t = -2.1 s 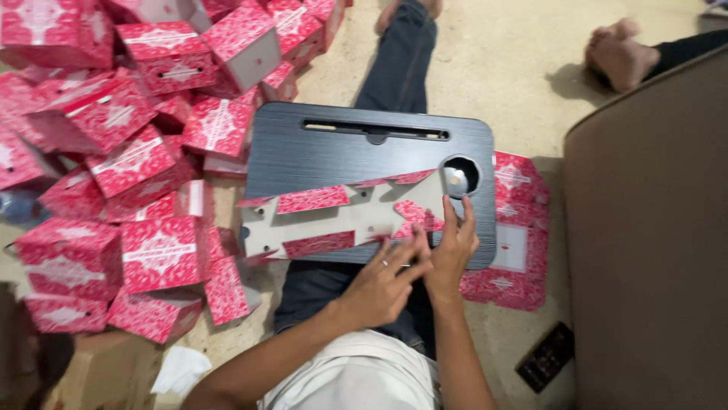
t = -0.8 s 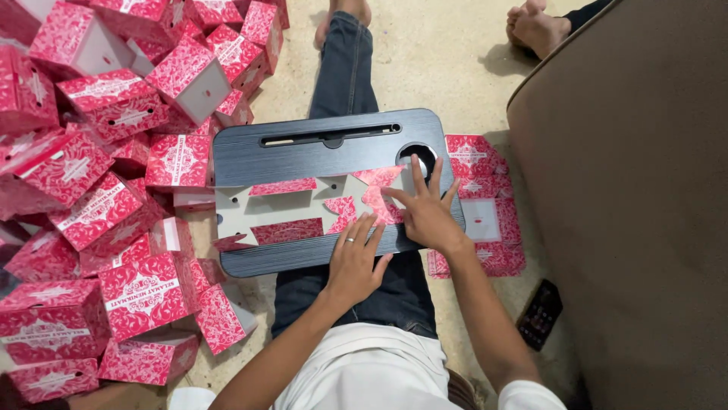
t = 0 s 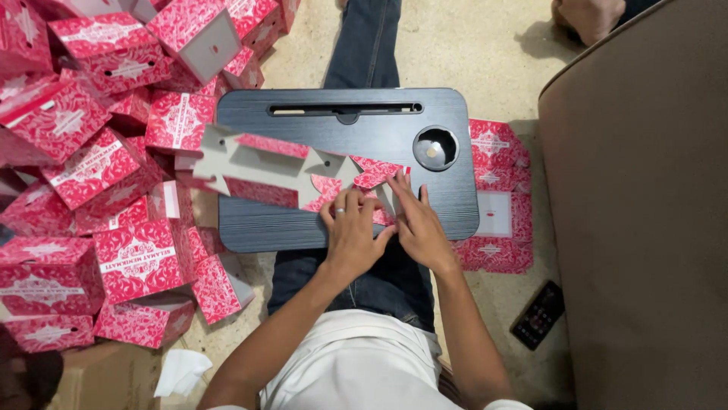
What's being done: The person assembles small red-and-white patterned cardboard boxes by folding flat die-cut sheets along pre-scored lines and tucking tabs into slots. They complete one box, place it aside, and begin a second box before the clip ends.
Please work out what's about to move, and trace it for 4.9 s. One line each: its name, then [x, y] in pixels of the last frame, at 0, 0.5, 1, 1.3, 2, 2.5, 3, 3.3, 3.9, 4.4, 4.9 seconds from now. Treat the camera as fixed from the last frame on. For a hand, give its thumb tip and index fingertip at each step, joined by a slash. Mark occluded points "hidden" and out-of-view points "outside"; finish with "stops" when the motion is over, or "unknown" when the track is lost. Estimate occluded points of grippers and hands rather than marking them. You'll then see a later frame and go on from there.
red-and-white patterned cardboard box: [298, 174] [292, 173] [291, 173] [290, 171] [290, 170] [294, 167] [365, 142] [365, 135] [370, 152] [378, 157] [377, 155]
left hand: [392, 232]/[379, 208] [389, 229]/[372, 211] [389, 223]/[371, 182] [390, 222]/[370, 181] [391, 221]/[371, 180] [390, 222]/[373, 181] [343, 231]/[345, 206] [320, 182]/[302, 149] [329, 169]/[320, 159] [341, 177]/[333, 175] [352, 186]/[341, 184]
right hand: [402, 220]/[385, 178] [395, 219]/[384, 182] [392, 208]/[391, 167] [394, 174]/[403, 136] [396, 166]/[397, 158] [396, 165]/[403, 166] [463, 123]/[478, 109] [415, 174]/[420, 159] [402, 176]/[422, 158] [396, 179]/[402, 169] [378, 185]/[366, 179]

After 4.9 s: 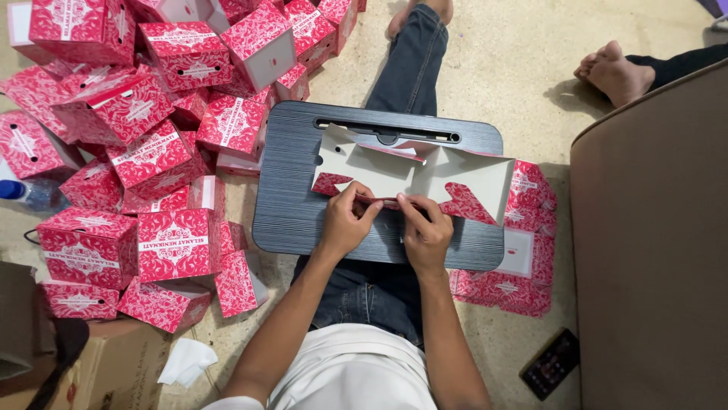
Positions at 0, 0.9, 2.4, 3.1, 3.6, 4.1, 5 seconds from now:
red-and-white patterned cardboard box: [409, 177] [422, 181] [388, 169] [391, 163] [366, 183] [373, 172] [363, 177]
left hand: [381, 203]/[371, 200] [352, 187]/[342, 169] [398, 268]/[409, 239] [384, 258]/[396, 234] [378, 245]/[387, 221] [398, 236]/[415, 191] [390, 213]/[389, 208]
right hand: [406, 205]/[397, 198] [427, 204]/[426, 200] [416, 208]/[407, 201] [398, 220]/[412, 197] [433, 176]/[431, 165] [415, 228]/[423, 209] [417, 215]/[426, 208]

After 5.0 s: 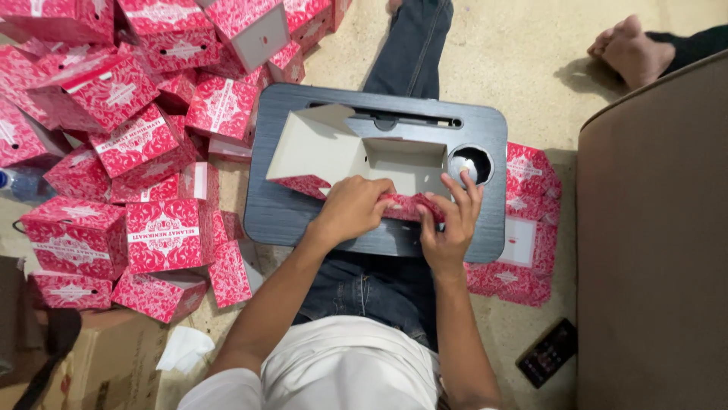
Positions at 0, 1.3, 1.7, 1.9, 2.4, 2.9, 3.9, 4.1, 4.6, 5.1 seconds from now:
red-and-white patterned cardboard box: [362, 163] [358, 195] [365, 202] [366, 203] [357, 190] [414, 150] [406, 171] [408, 170] [410, 165] [415, 163]
left hand: [390, 202]/[389, 196] [403, 233]/[412, 192] [401, 240]/[414, 184] [411, 252]/[423, 190] [414, 273]/[442, 220] [401, 242]/[409, 193] [370, 202]/[372, 194] [372, 198]/[372, 194] [370, 183]/[357, 166] [397, 123]/[377, 78]
right hand: [417, 204]/[428, 197] [420, 216]/[426, 232] [423, 226]/[425, 243] [419, 229]/[423, 244] [417, 224]/[416, 234] [410, 208]/[407, 214] [442, 218]/[454, 199] [430, 218]/[442, 202] [424, 214]/[443, 193] [486, 136]/[485, 117]

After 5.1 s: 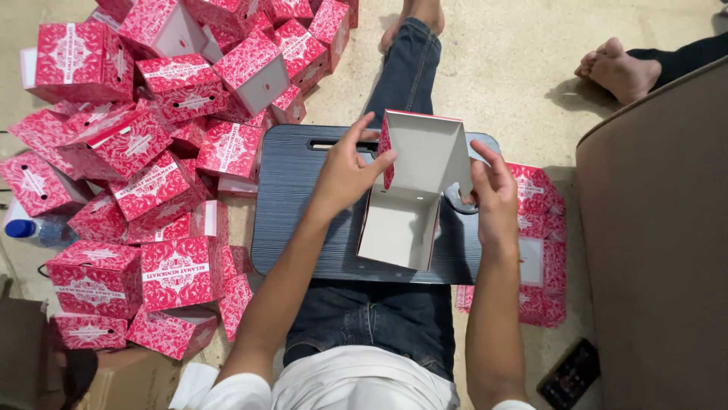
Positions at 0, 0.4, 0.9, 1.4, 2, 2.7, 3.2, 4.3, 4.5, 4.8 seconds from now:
red-and-white patterned cardboard box: [412, 191] [406, 205] [405, 210] [402, 214] [397, 227] [394, 230] [394, 233] [398, 223] stops
left hand: [392, 155]/[371, 116] [378, 186]/[385, 142] [371, 198]/[377, 160] [365, 201]/[377, 165] [357, 217]/[376, 180] [354, 221]/[374, 183] [352, 233]/[373, 196] [366, 237]/[369, 228] [363, 240]/[364, 236] [357, 248]/[360, 243]
right hand: [477, 162]/[476, 144] [461, 192]/[467, 167] [450, 198]/[456, 175] [449, 202]/[453, 178] [441, 215]/[449, 189] [438, 220]/[447, 191] [439, 229]/[447, 199] [438, 248]/[444, 240] [431, 255]/[435, 249] [423, 262]/[427, 257]

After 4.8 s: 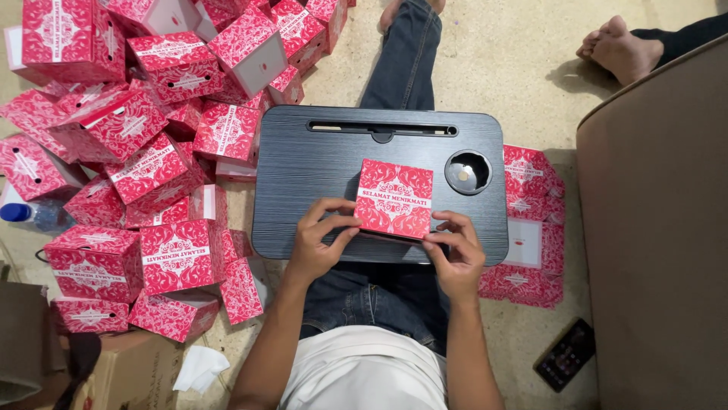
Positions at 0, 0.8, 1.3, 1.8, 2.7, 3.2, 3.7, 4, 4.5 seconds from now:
red-and-white patterned cardboard box: [394, 202] [392, 203] [391, 203] [389, 201] [362, 172] [326, 36] outside outside outside
left hand: [358, 227]/[361, 223] [356, 231]/[357, 229] [357, 234]/[355, 231] [354, 223]/[349, 196] [308, 206]/[316, 172] [290, 46]/[304, 68] outside outside [343, 134]/[352, 106]
right hand: [424, 241]/[428, 237] [419, 243]/[421, 240] [419, 241]/[420, 238] [416, 238]/[429, 204] [554, 237]/[547, 239] [472, 261]/[503, 250] [512, 264]/[509, 260] [499, 251]/[498, 248] [477, 279]/[486, 275]

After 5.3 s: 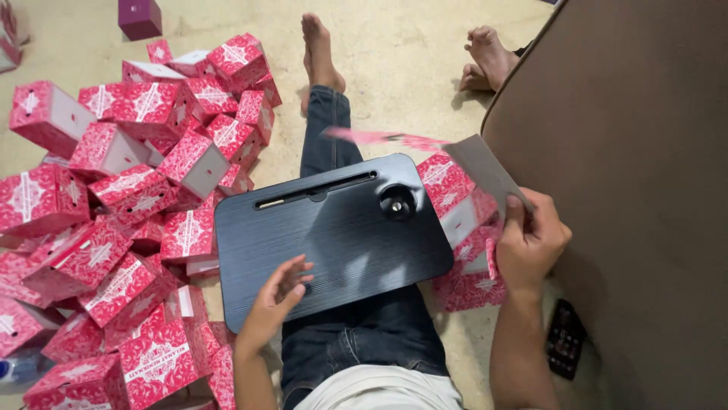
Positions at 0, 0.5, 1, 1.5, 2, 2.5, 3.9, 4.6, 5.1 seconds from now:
red-and-white patterned die-cut box sheet: [466, 173] [344, 296] [321, 271] [305, 254] [309, 258] [292, 252] [288, 260] [282, 242] [317, 253]
left hand: [302, 288]/[304, 260] [244, 288]/[242, 250] [199, 285]/[195, 264] [329, 297]/[332, 273] [355, 311]/[350, 271] [349, 294]/[325, 253] [349, 290]/[327, 256] [345, 282]/[327, 257] [327, 277]/[319, 259]
right hand: [516, 195]/[512, 194] [397, 222]/[393, 208] [380, 226]/[372, 216] [415, 221]/[420, 202] [408, 293]/[399, 291] [358, 293]/[352, 286] [367, 259]/[361, 246] [361, 296]/[354, 272] [376, 270]/[373, 248]

